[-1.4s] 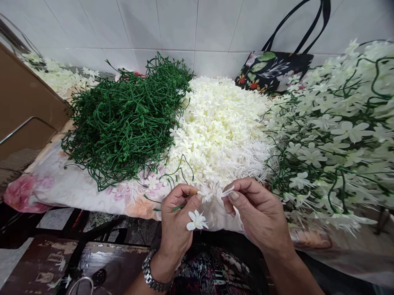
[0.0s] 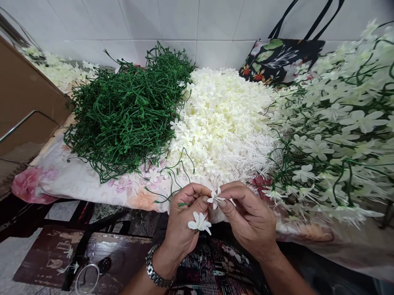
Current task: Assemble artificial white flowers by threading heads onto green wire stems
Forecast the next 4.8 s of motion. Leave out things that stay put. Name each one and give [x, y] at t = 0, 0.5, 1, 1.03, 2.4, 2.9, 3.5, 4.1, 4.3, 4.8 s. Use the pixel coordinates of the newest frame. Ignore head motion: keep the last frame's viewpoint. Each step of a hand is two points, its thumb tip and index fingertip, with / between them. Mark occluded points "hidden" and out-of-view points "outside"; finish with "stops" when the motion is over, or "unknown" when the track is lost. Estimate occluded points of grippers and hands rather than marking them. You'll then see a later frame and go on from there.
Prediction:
green wire stem with white flower: [192, 214] [195, 217] [203, 216] [204, 216] [210, 221] [211, 216] [211, 215] [210, 222] stops
white flower head: [215, 197] [214, 198] [224, 200] [225, 200] [219, 203] [215, 197] [213, 197] [217, 201] stops
white plastic stamen: [222, 199] [219, 198] [233, 198] [234, 198] [227, 201] hidden hidden hidden hidden hidden
left hand: [215, 194]/[211, 197] [213, 198]/[208, 203] [211, 200]/[214, 203] [211, 201]/[214, 205] [206, 204]/[218, 216] [206, 201]/[205, 220] [206, 200]/[205, 217] [207, 204]/[213, 220] [207, 202]/[211, 218] [206, 204]/[208, 220]
right hand: [222, 198]/[219, 202] [217, 213]/[220, 179] [226, 196]/[226, 203] [225, 198]/[226, 205] [225, 201]/[225, 206] [220, 196]/[221, 202] [219, 197]/[217, 202] [227, 204]/[216, 205] [226, 203]/[218, 205] [223, 202]/[219, 207]

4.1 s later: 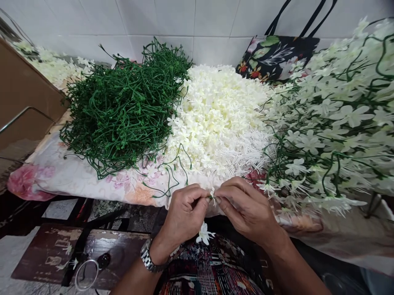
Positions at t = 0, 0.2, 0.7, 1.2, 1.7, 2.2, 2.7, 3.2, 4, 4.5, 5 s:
green wire stem with white flower: [206, 215] [206, 214] [207, 214] [207, 213] [193, 219] [206, 221] [256, 214] hidden hidden hidden hidden
green wire stem: [169, 170] [169, 170] [169, 170] [169, 170] [169, 170] [169, 170] [169, 170] [169, 170] [170, 171] [182, 176] [183, 200]
left hand: [204, 197]/[209, 213] [204, 196]/[207, 211] [203, 198]/[204, 212] [202, 197]/[200, 210] [207, 200]/[203, 209] [212, 203]/[209, 219] [200, 189]/[203, 172] [203, 192]/[202, 183] [158, 170]/[170, 166] [165, 197]/[173, 191] [182, 180]/[179, 189]
right hand: [222, 197]/[212, 198] [221, 196]/[214, 198] [219, 195]/[214, 200] [216, 196]/[211, 200] [234, 199]/[230, 191] [221, 202]/[216, 209] [293, 197]/[286, 202] outside/[392, 144] [187, 174]/[191, 181] [205, 179]/[206, 189] [210, 202]/[205, 204]

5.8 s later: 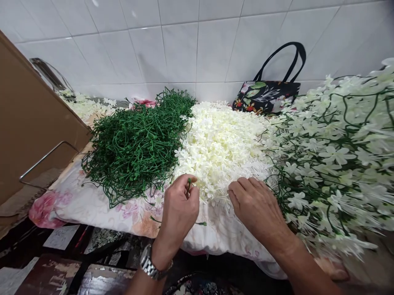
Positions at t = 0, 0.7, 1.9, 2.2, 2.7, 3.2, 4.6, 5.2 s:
green wire stem: [191, 201] [187, 206] [193, 246] [188, 247] [188, 252] [191, 256] [203, 252] [206, 247]
white flower head: hidden [193, 186] [207, 226] [204, 227] [205, 231] [209, 232] [215, 227] [213, 223]
white plastic stamen: hidden hidden hidden [209, 228] [210, 233] [216, 235] hidden hidden
left hand: [194, 188]/[198, 184] [191, 187]/[194, 187] [202, 225]/[211, 234] [203, 226]/[205, 234] [206, 231]/[205, 236] [208, 232]/[207, 239] [205, 227]/[214, 237] [206, 225]/[209, 244]
right hand: [233, 188]/[234, 197] [226, 203]/[227, 212] [215, 226]/[214, 237] [215, 230]/[209, 233] [217, 234]/[212, 241] [215, 243]/[209, 229] [225, 227]/[219, 232] [220, 224]/[216, 228]

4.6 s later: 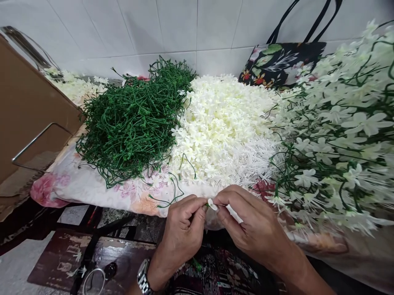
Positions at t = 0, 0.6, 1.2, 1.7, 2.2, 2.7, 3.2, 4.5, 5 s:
green wire stem: [199, 228] [203, 224] [204, 221] [197, 234] [205, 230] [205, 228] [190, 217] [211, 182] [188, 186]
white flower head: [212, 204] [210, 201] [208, 199] [208, 203] [212, 207] [211, 204] [191, 188] [218, 181] [187, 189]
white plastic stamen: hidden hidden hidden [215, 205] [209, 199] [203, 193] [197, 187] [224, 181] [192, 191]
left hand: [202, 205]/[211, 214] [203, 203]/[205, 220] [201, 201]/[209, 213] [200, 204]/[194, 223] [203, 207]/[210, 221] [203, 205]/[206, 222] [188, 194]/[192, 207] [206, 182]/[218, 176] [200, 181]/[204, 182]
right hand: [223, 204]/[216, 209] [217, 201]/[213, 206] [213, 199]/[209, 203] [222, 209]/[218, 203] [219, 206]/[216, 213] [218, 205]/[213, 210] [203, 249]/[197, 237] [225, 171]/[218, 176] [225, 173]/[219, 178]

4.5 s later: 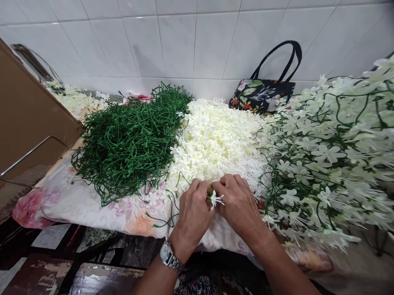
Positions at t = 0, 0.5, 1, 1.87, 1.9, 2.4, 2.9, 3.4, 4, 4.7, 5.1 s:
green wire stem: [208, 200] [187, 206] [174, 213] [178, 217] [178, 217] [176, 218] [172, 217] [168, 218] [165, 219] [174, 223] [175, 225]
white flower head: [214, 199] [186, 208] [163, 211] [167, 216] [167, 217] [166, 216] [161, 217] [157, 218] [153, 220] [162, 229] [165, 230]
white plastic stamen: [220, 200] [190, 210] hidden hidden hidden hidden hidden hidden hidden hidden hidden
white flower head: hidden [203, 197] [195, 212] [200, 216] [200, 216] [197, 218] [193, 217] [190, 217] [187, 216] [196, 225] [197, 225]
left hand: [203, 200]/[215, 195] [198, 199]/[202, 201] [197, 214]/[184, 210] [201, 216]/[186, 216] [201, 216]/[186, 215] [201, 217]/[187, 218] [195, 218]/[184, 216] [190, 216]/[179, 216] [188, 217]/[177, 216] [198, 220]/[191, 227] [201, 224]/[194, 229]
right hand: [220, 189]/[214, 194] [221, 192]/[216, 197] [211, 210]/[208, 217] [209, 216]/[206, 218] [210, 216]/[207, 218] [203, 225]/[200, 226] [217, 215]/[215, 223] [228, 212]/[219, 214] [206, 209]/[204, 219] [206, 225]/[206, 229] [205, 227]/[207, 233]

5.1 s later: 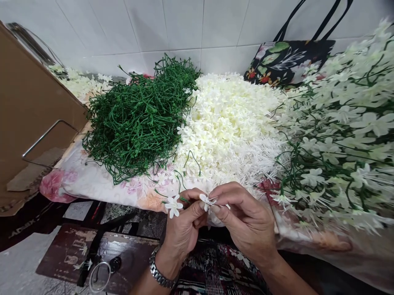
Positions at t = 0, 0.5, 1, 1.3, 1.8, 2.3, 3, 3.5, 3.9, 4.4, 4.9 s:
green wire stem: [183, 201] [182, 199] [184, 201] [193, 204] [198, 203] [201, 207] [205, 204] [204, 203] [202, 202] [201, 200] [207, 201]
white flower head: [174, 206] [172, 205] [174, 209] [181, 216] [182, 210] [187, 215] [197, 211] [200, 210] [193, 208] [192, 206] [203, 210]
white plastic stamen: hidden hidden hidden hidden hidden hidden [204, 214] [207, 212] [199, 211] [196, 208] [210, 211]
white flower head: [206, 202] [205, 199] [205, 200] [210, 197] [221, 198] [216, 198] [214, 194] [212, 193] [210, 193] [214, 196] [216, 195]
left hand: [210, 201]/[202, 205] [208, 200]/[199, 203] [208, 202]/[201, 201] [208, 204]/[206, 202] [209, 200]/[210, 200] [210, 204]/[213, 211] [210, 198]/[211, 209] [208, 198]/[210, 209] [207, 199]/[207, 208] [206, 199]/[208, 205] [208, 199]/[212, 205]
right hand: [215, 204]/[216, 209] [215, 205]/[213, 200] [210, 210]/[204, 197] [217, 202]/[214, 205] [225, 196]/[226, 201] [225, 203]/[220, 207] [219, 196]/[217, 204] [217, 195]/[214, 202] [217, 197]/[213, 200] [224, 200]/[217, 193] [224, 197]/[218, 202]

